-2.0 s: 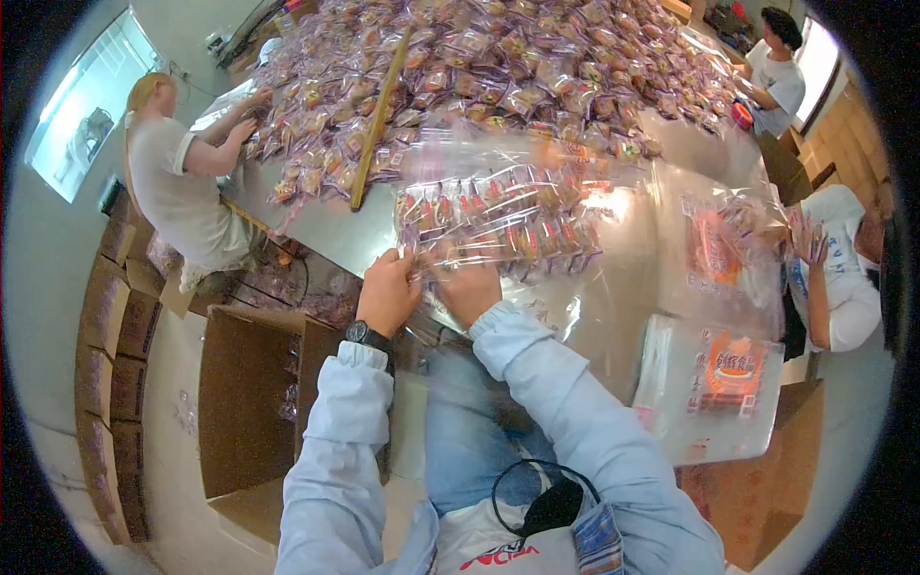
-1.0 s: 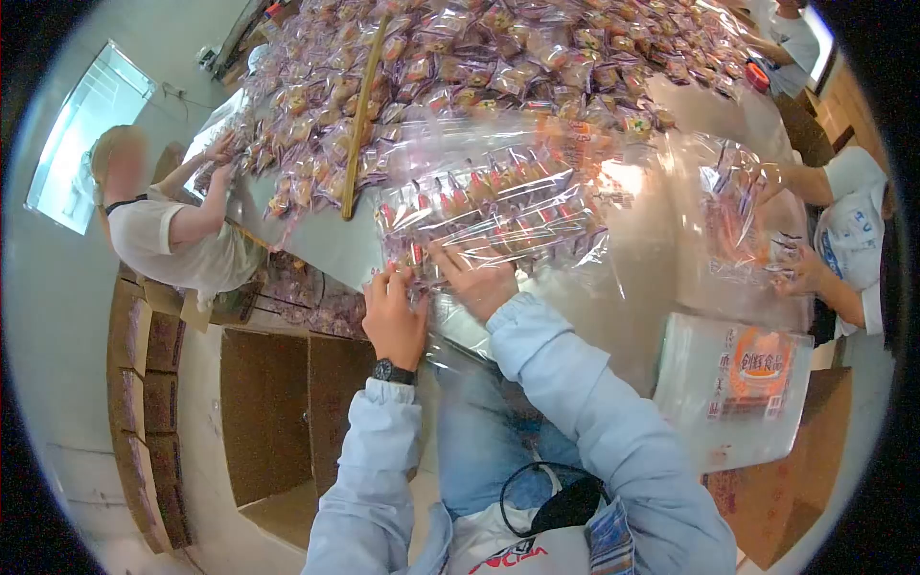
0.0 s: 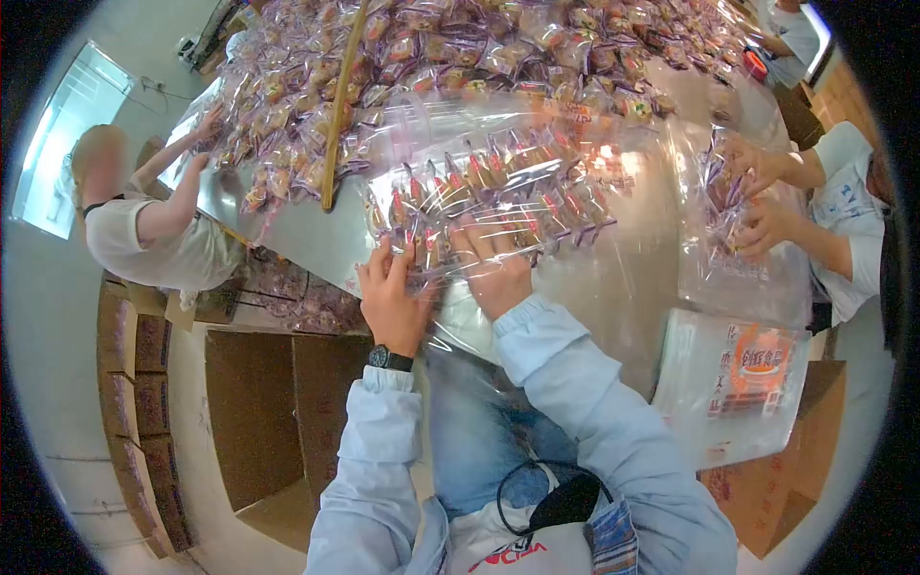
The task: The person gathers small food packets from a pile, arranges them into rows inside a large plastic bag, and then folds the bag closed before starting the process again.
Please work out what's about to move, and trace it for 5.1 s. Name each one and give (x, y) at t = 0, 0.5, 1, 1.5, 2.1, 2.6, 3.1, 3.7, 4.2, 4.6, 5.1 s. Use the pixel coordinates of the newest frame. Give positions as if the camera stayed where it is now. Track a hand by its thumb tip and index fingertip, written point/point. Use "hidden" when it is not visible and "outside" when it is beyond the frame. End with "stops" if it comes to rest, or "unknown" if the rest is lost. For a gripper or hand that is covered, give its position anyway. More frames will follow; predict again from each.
large clear plastic bag with rows of snack packets: (489, 210) (495, 204) (495, 203) (505, 221) (501, 225) (502, 227) (515, 246) (511, 271) (513, 265) (522, 269) (539, 277)
left hand: (432, 284)/(410, 248) (426, 284)/(409, 253) (428, 285)/(409, 258) (457, 332)/(414, 322) (541, 271)/(531, 235) (515, 250)/(509, 218) (521, 323)/(516, 295) (556, 361)/(525, 322) (560, 330)/(554, 314) (557, 345)/(568, 320) (586, 335)/(601, 301)
right hand: (472, 257)/(454, 227) (472, 268)/(454, 234) (468, 262)/(455, 238) (523, 316)/(508, 284) (599, 264)/(596, 240) (605, 310)/(594, 302) (583, 361)/(576, 344) (546, 412)/(547, 397) (547, 414)/(540, 401) (607, 393)/(602, 383) (642, 398)/(643, 387)

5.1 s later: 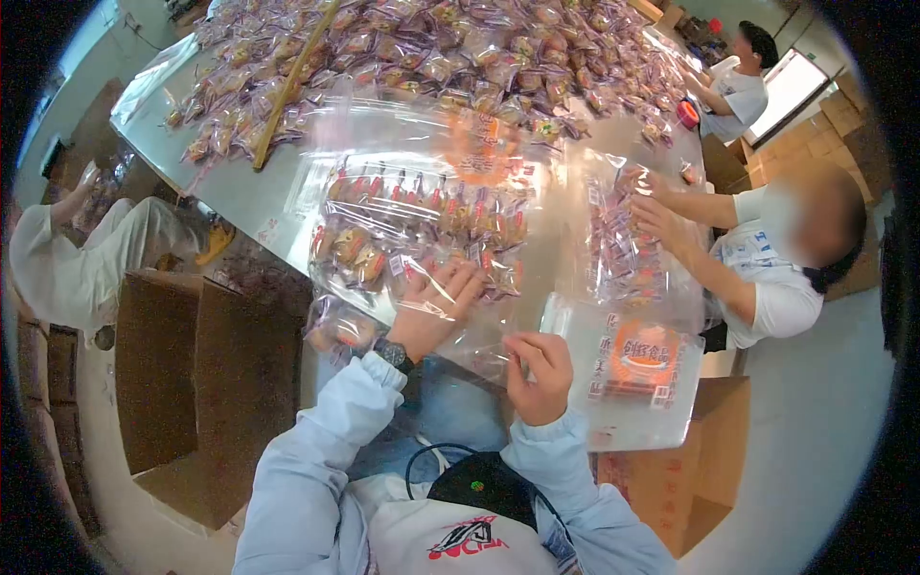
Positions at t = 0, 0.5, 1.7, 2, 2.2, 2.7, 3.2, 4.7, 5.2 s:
large clear plastic bag with rows of snack packets: (424, 237) (413, 249) (417, 254) (417, 253) (419, 260) (418, 257) (408, 238) (407, 231) (413, 228)
small purple-edged snack packet: (342, 331) (342, 331) (369, 353) (421, 355) (410, 358) (436, 352) (430, 305) (432, 284) (445, 288)
left hand: (464, 300)/(478, 270) (389, 406)/(368, 380) (368, 372)/(365, 353) (320, 367)/(308, 354) (377, 412)/(375, 382) (404, 306)/(412, 271) (391, 292)/(388, 264) (410, 290)/(414, 249) (413, 272)/(400, 239)
right hand: (512, 353)/(510, 337) (499, 363)/(508, 370) (386, 375)/(352, 351) (417, 374)/(411, 331) (410, 373)/(405, 334) (428, 369)/(437, 325) (417, 309)/(433, 273) (432, 271)/(435, 243) (448, 264)/(454, 261)

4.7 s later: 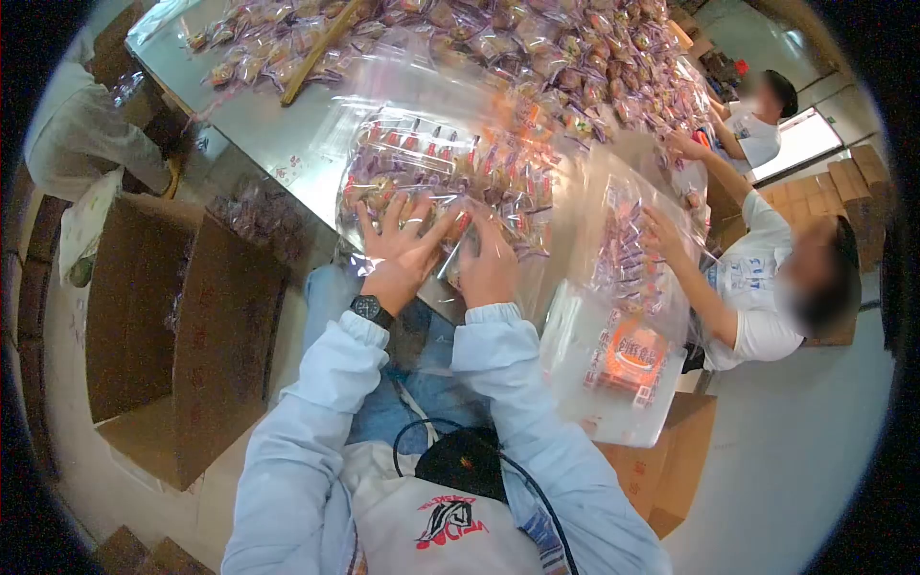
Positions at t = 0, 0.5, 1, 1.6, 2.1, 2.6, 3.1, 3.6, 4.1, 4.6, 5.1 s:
small purple-edged snack packet: (463, 247) (472, 254) (466, 268) (480, 288) (470, 289) (472, 253) (466, 251) (467, 241) (467, 234) (467, 229) (479, 236)
left hand: (437, 250)/(454, 209) (443, 232)/(439, 197) (448, 229)/(440, 191) (444, 234)/(446, 193) (445, 233)/(443, 192) (448, 224)/(441, 186) (428, 225)/(437, 193) (435, 215)/(427, 206) (433, 224)/(431, 202) (438, 220)/(435, 184) (447, 235)/(452, 199)
right hand: (466, 234)/(474, 207) (480, 231)/(485, 229) (444, 269)/(465, 247) (461, 294)/(488, 269) (451, 311)/(455, 289) (448, 254)/(469, 222) (443, 267)/(461, 227) (443, 255)/(456, 219) (448, 249)/(465, 221) (455, 235)/(465, 205) (472, 255)/(490, 211)

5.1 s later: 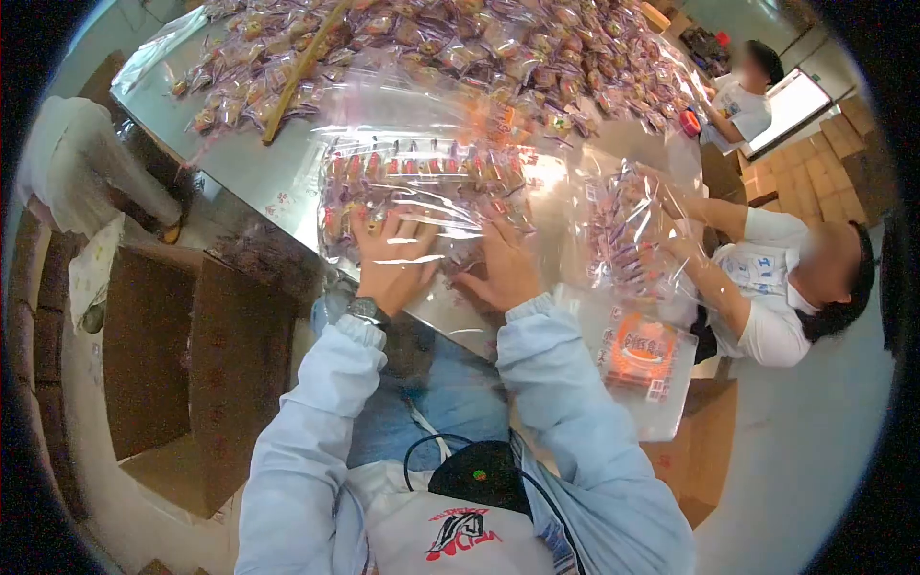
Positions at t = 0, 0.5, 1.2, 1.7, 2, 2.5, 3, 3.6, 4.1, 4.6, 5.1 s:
small purple-edged snack packet: (463, 254) (464, 255) (454, 238) (450, 233) (450, 232) hidden hidden hidden hidden hidden hidden
left hand: (433, 257)/(433, 221) (442, 260)/(437, 223) (433, 257)/(438, 215) (429, 252)/(426, 211) (420, 242)/(424, 209) (433, 235)/(424, 199) (432, 248)/(437, 205) (441, 234)/(440, 196) (429, 231)/(431, 199) (427, 234)/(428, 195) (383, 227)/(392, 189)
right hand: (458, 275)/(471, 229) (467, 275)/(468, 246) (455, 257)/(467, 219) (456, 250)/(465, 225) (453, 253)/(462, 226) (468, 247)/(459, 220) (470, 242)/(475, 211) (473, 241)/(468, 209) (471, 227)/(473, 213) (440, 234)/(444, 197) (412, 225)/(419, 195)

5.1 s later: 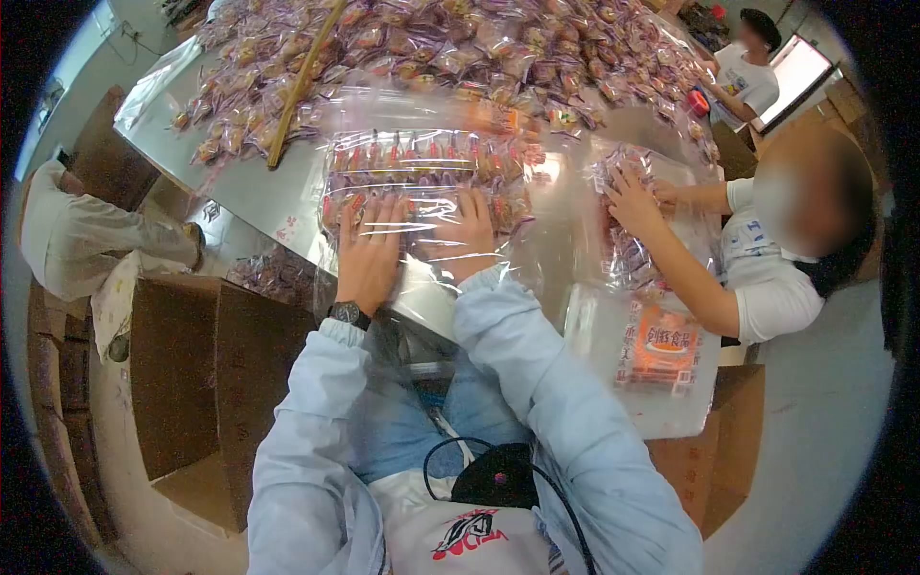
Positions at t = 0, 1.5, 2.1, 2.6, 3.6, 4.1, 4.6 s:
large clear plastic bag with rows of snack packets: (425, 194) (425, 181) (423, 181) (422, 180) (428, 169) stops
left hand: (392, 241)/(397, 202) (353, 227)/(352, 206) (361, 238)/(351, 204) (376, 278)/(370, 251) (390, 213)/(390, 176) (401, 220)/(405, 179) (395, 206)/(400, 183)
right hand: (420, 237)/(424, 206) (391, 217)/(398, 192) (387, 222)/(384, 181) (389, 210)/(387, 181) (397, 207)/(393, 177) (415, 236)/(407, 200) (429, 223)/(429, 183)

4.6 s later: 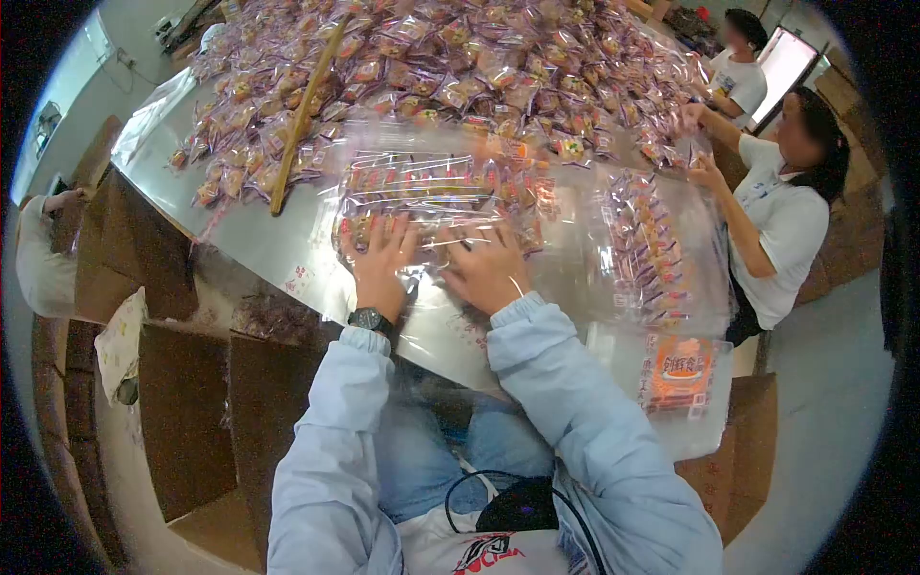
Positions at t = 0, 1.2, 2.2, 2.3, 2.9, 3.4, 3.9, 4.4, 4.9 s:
large clear plastic bag with rows of snack packets: (443, 216) (440, 218) (440, 219) (440, 216) (444, 233) (463, 263) (452, 273) (450, 275) (443, 278)
small purple-edged snack packet: hidden (449, 259) (453, 268) (463, 271) (499, 342) (509, 357) (486, 352) (481, 341) (481, 341)
left hand: (407, 253)/(412, 230) (433, 276)/(438, 224) (440, 290)/(450, 230) (432, 288)/(442, 230) (416, 319)/(417, 284) (464, 388)/(455, 358) (422, 404)/(415, 431) (367, 383)/(363, 379) (365, 386)/(361, 379)
right hand: (445, 272)/(443, 231) (463, 247)/(456, 221) (462, 286)/(449, 256) (468, 286)/(458, 261) (509, 362)/(496, 344) (509, 380)/(502, 355) (465, 372)/(453, 348) (395, 367)/(378, 328) (371, 329)/(354, 300)

